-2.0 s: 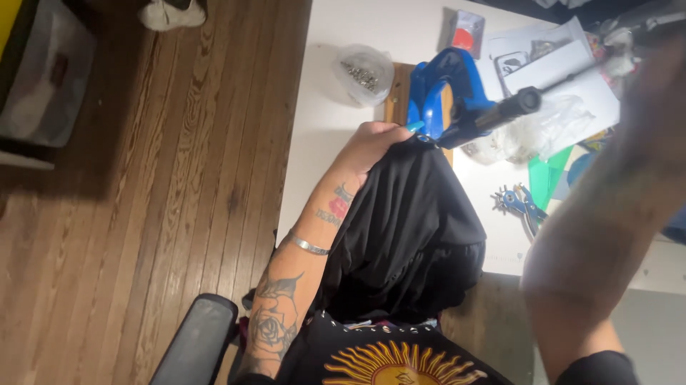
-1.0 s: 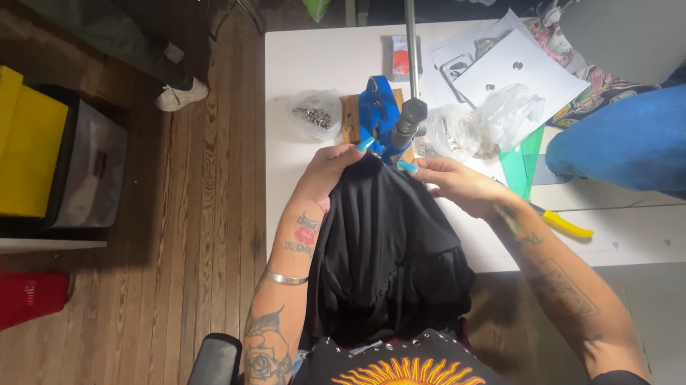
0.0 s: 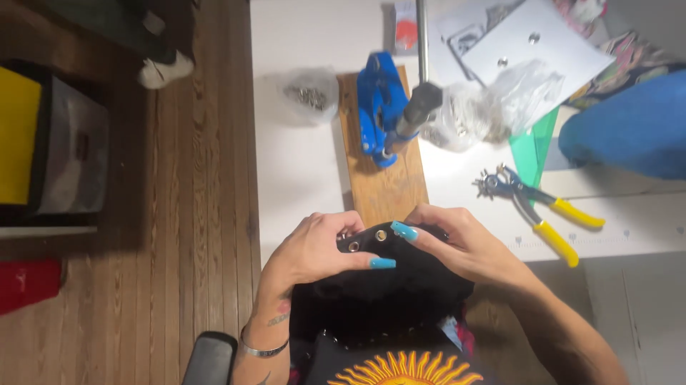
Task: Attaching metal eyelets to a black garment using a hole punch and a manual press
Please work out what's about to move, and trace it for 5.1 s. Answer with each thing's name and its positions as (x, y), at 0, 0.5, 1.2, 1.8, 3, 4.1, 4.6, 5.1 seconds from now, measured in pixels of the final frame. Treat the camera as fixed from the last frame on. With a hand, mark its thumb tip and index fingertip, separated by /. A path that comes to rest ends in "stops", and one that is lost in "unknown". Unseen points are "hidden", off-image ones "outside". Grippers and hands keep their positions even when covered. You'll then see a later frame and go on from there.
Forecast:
black garment with eyelets: (377, 287) (359, 307) (374, 305) (359, 324) (360, 317) (354, 321) (357, 320) (403, 351)
left hand: (376, 262)/(363, 242) (379, 276)/(375, 268) (364, 263)/(363, 276) (378, 290)/(369, 305) (343, 305)/(352, 289) (331, 302)/(341, 293) (361, 283)/(357, 277) (358, 333)/(354, 327)
right hand: (405, 228)/(403, 236) (397, 272)/(395, 273) (409, 296)/(410, 276) (403, 299)/(411, 303) (437, 201)/(436, 184) (382, 160)/(383, 152) (400, 311)/(404, 271) (527, 281)/(518, 299)

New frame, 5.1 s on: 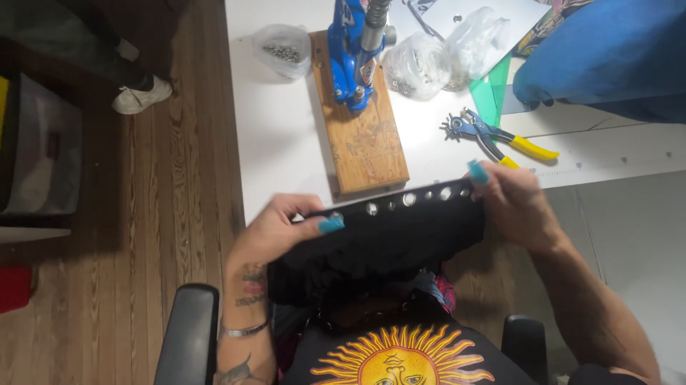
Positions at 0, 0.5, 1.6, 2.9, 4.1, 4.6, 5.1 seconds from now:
black garment with eyelets: (377, 246) (374, 205) (379, 162) (366, 171) (348, 161) (350, 154) (356, 157)
yellow-handled hole punch pliers: (493, 138) (493, 138) (494, 143) (562, 246) (392, 136) (395, 138) (401, 138)
left hand: (335, 228)/(331, 226) (319, 143)/(312, 155) (338, 132)/(325, 136) (325, 123)/(321, 133) (321, 110)/(319, 118) (324, 109)/(322, 113) (330, 112)/(326, 117)
right hand: (481, 172)/(477, 196) (439, 122)/(451, 143) (500, 153)/(519, 113) (480, 243)/(470, 216) (401, 99)/(390, 71) (407, 101)/(400, 76) (417, 100)/(409, 76)

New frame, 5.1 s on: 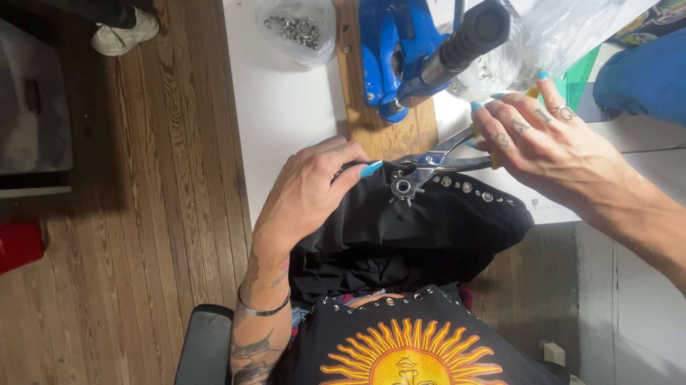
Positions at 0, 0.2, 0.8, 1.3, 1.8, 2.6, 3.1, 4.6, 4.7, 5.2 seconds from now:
black garment with eyelets: (399, 233) (401, 230) (402, 234) (402, 235) (387, 238) (384, 246) (386, 243) (390, 251) (395, 255) (407, 241)
yellow-handled hole punch pliers: (445, 160) (447, 158) (437, 161) (437, 163) (439, 163) (438, 163) (433, 162) (436, 169) (444, 172) (544, 168)
left hand: (367, 167)/(361, 170) (368, 167)/(364, 170) (367, 168)/(367, 173) (367, 167)/(361, 173) (367, 172)/(360, 171) (362, 179)/(361, 172) (362, 173)/(361, 174) (374, 182)/(370, 181) (375, 179)/(369, 183) (355, 174)/(352, 184)
right hand: (482, 145)/(478, 112) (480, 142)/(480, 108) (479, 134)/(466, 109) (477, 142)/(471, 119) (477, 154)/(456, 116) (477, 150)/(456, 115) (472, 151)/(448, 113) (471, 138)/(469, 121) (485, 159)/(466, 117) (539, 195)/(592, 172)

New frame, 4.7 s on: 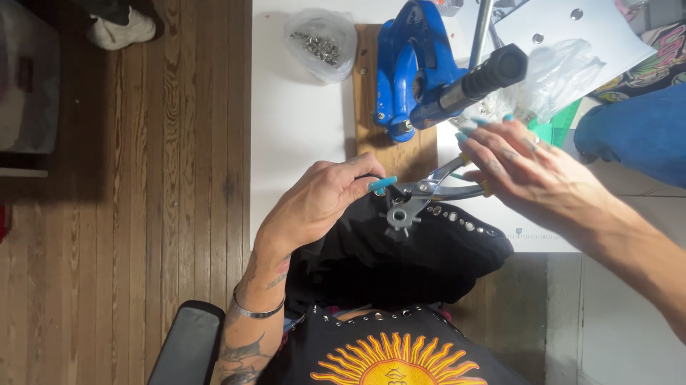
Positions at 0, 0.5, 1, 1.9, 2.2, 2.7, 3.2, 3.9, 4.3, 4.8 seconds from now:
black garment with eyelets: (391, 257) (402, 247) (420, 249) (393, 251) (390, 258) (397, 270) (405, 269) (379, 272) (385, 272) (383, 265)
yellow-handled hole punch pliers: (439, 187) (527, 195) (540, 188) stops
left hand: (379, 184)/(373, 187) (359, 179)/(355, 188) (362, 188)/(359, 198) (371, 208)/(359, 201) (365, 218)/(366, 212) (377, 218)/(368, 211) (375, 222)/(369, 211) (371, 223)/(365, 215) (370, 226)/(363, 215) (359, 210)/(367, 212)
right hand: (477, 179)/(464, 138) (521, 220)/(568, 202) (533, 104)/(533, 106) (430, 172)/(434, 179) (390, 176)/(393, 184) (378, 197)/(379, 198) (383, 209)/(384, 208) (380, 214)/(380, 212) (380, 210)/(376, 211) (380, 203)/(380, 210)

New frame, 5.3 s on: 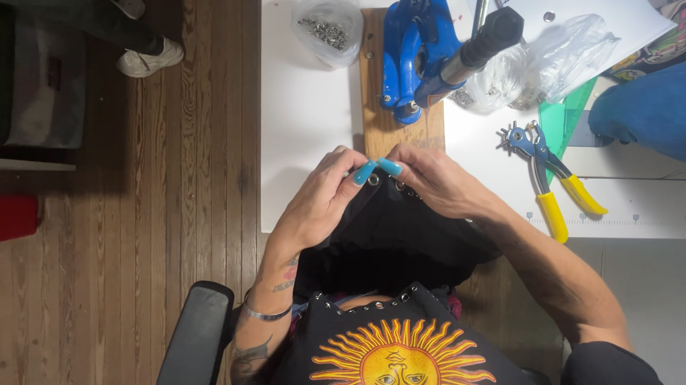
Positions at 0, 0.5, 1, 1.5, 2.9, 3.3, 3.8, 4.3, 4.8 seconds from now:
black garment with eyelets: (391, 237) (394, 248) (385, 247) (373, 251) (364, 267) (397, 241) (402, 236) (391, 249) (389, 256)
small metal eyelet: hidden hidden hidden hidden hidden hidden (423, 183) (415, 190) (411, 191)
left hand: (367, 173)/(372, 176) (392, 205)/(397, 196) (388, 210)/(394, 194) (372, 225)/(372, 219) (361, 224)/(361, 224) (399, 200)/(399, 200) (408, 190)/(408, 200) (406, 193)/(385, 221) (405, 195)/(384, 227)
right hand: (392, 163)/(396, 181) (391, 178)/(399, 189) (387, 184)/(392, 187) (377, 173)/(376, 170) (419, 168)/(408, 161) (447, 172)/(447, 161) (430, 181)/(429, 177) (424, 186)/(420, 187) (418, 189)/(415, 189)

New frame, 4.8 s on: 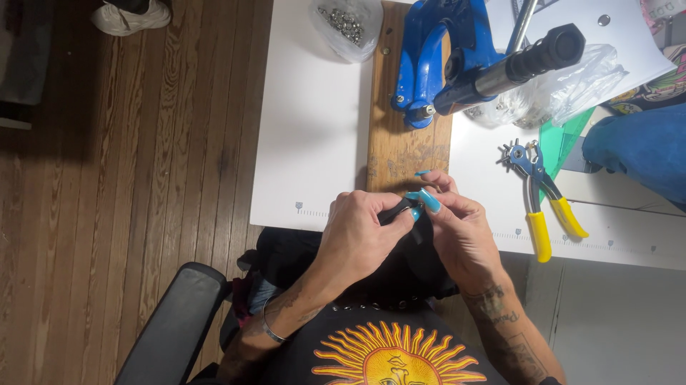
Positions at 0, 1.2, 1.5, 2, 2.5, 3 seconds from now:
black garment with eyelets: (391, 267) (392, 275) (393, 275) (395, 278) stops
left hand: (415, 207)/(390, 238) (409, 209)/(392, 241) (407, 211)/(389, 242) (407, 212)/(389, 242) (410, 218)/(386, 244) (409, 223)/(384, 248)

